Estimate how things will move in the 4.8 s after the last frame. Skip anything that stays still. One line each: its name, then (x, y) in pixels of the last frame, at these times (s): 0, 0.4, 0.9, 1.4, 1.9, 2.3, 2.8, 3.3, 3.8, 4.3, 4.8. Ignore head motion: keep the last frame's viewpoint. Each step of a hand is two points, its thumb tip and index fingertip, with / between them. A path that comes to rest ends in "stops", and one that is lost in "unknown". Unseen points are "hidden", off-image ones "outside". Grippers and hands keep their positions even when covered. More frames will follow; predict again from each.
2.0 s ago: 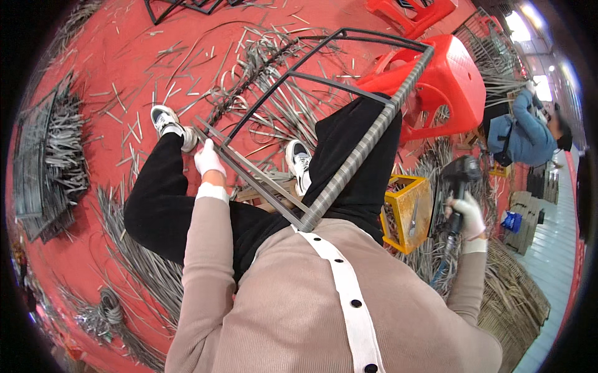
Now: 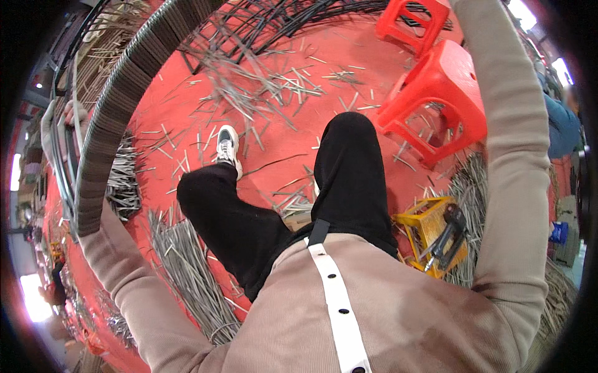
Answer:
dark metal frame partly wrapped in grey wicker: (131, 75) (221, 101) (237, 116) (272, 109) (296, 121) (254, 95) (254, 103) (266, 108) (260, 110) (265, 112) (267, 114)
left hand: (58, 103)/(67, 110) (100, 148)/(107, 165) (115, 156)/(128, 158) (141, 139)/(148, 148) (221, 192)/(206, 175) (160, 151)/(160, 138) (162, 51)/(166, 53) (173, 50)/(167, 53) (178, 44)/(173, 45) (167, 50)/(163, 52) (174, 56)/(175, 57)

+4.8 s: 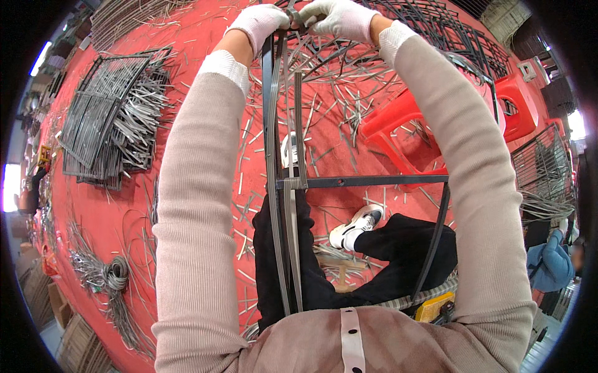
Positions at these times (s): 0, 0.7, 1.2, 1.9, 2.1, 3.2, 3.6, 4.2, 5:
dark metal frame partly wrapped in grey wicker: (374, 181) (370, 180) (371, 178) (380, 178) (379, 179) (405, 206) (411, 195) (406, 236) (422, 222)
grey plastic wicker strip: hidden hidden hidden hidden hidden hidden hidden (338, 312) (397, 222)
left hand: (289, 29)/(286, 31) (291, 21)/(287, 29) (282, 29)/(286, 31) (277, 25)/(290, 23) (274, 24)/(288, 25) (345, 273)/(340, 271) (354, 269)/(351, 266) (323, 180)/(308, 174) (327, 220)/(320, 205)
right hand: (312, 33)/(299, 25) (293, 19)/(298, 21) (300, 27)/(311, 31) (297, 52)/(290, 52) (287, 53)/(280, 55) (410, 299)/(396, 297) (363, 272)/(355, 262) (343, 307)/(337, 306) (357, 146)/(349, 159)

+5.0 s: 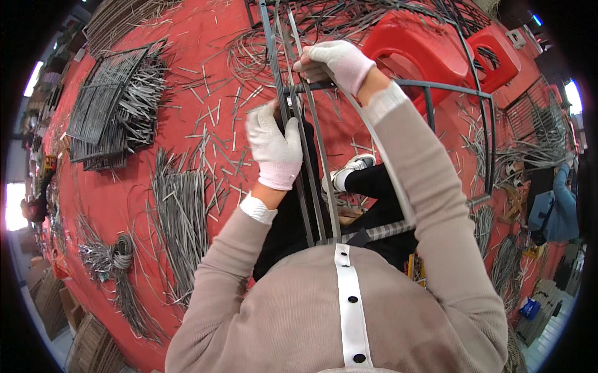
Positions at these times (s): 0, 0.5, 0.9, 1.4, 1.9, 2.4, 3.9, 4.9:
dark metal frame partly wrapped in grey wicker: (383, 107) (385, 102) (388, 102) (384, 103) (378, 103) (381, 102) (388, 104) (357, 92)
black pneumatic staple gun: (449, 265) (449, 265) (449, 265) (449, 265) (449, 265) hidden (499, 214) (302, 51)
grey plastic wicker strip: (360, 112) (351, 106) (315, 85) (306, 79) (310, 69) (322, 80) (362, 64) (345, 28)
left hand: (291, 113)/(283, 100) (298, 82)/(299, 79) (312, 84)/(302, 87) (303, 84)/(299, 83) (305, 89)/(300, 87) (316, 91)/(310, 85) (322, 64)/(313, 61) (315, 59)/(307, 68)
right hand: (304, 49)/(301, 61) (305, 48)/(301, 60) (336, 53)/(324, 55) (309, 70)/(316, 71) (308, 102)/(307, 91) (321, 66)/(327, 60) (493, 232)/(492, 243) (373, 81)/(383, 86)

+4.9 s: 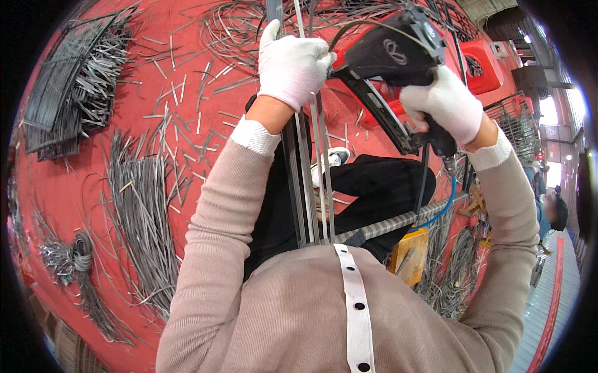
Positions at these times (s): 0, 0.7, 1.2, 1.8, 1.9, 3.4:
dark metal frame partly wrapped in grey wicker: (369, 98) (389, 105) (376, 88) (358, 96) (356, 98) (351, 103)
black pneumatic staple gun: (397, 75) (436, 256) (427, 255) hidden hidden hidden
grey plastic wicker strip: (360, 23) (314, 22) (313, 16) (304, 21) (303, 22) (290, 36)
left hand: (331, 53)/(319, 60) (321, 56)/(306, 59) outside outside outside outside
right hand: (406, 100)/(414, 109) (424, 257)/(427, 254) (463, 118)/(461, 108) outside outside outside

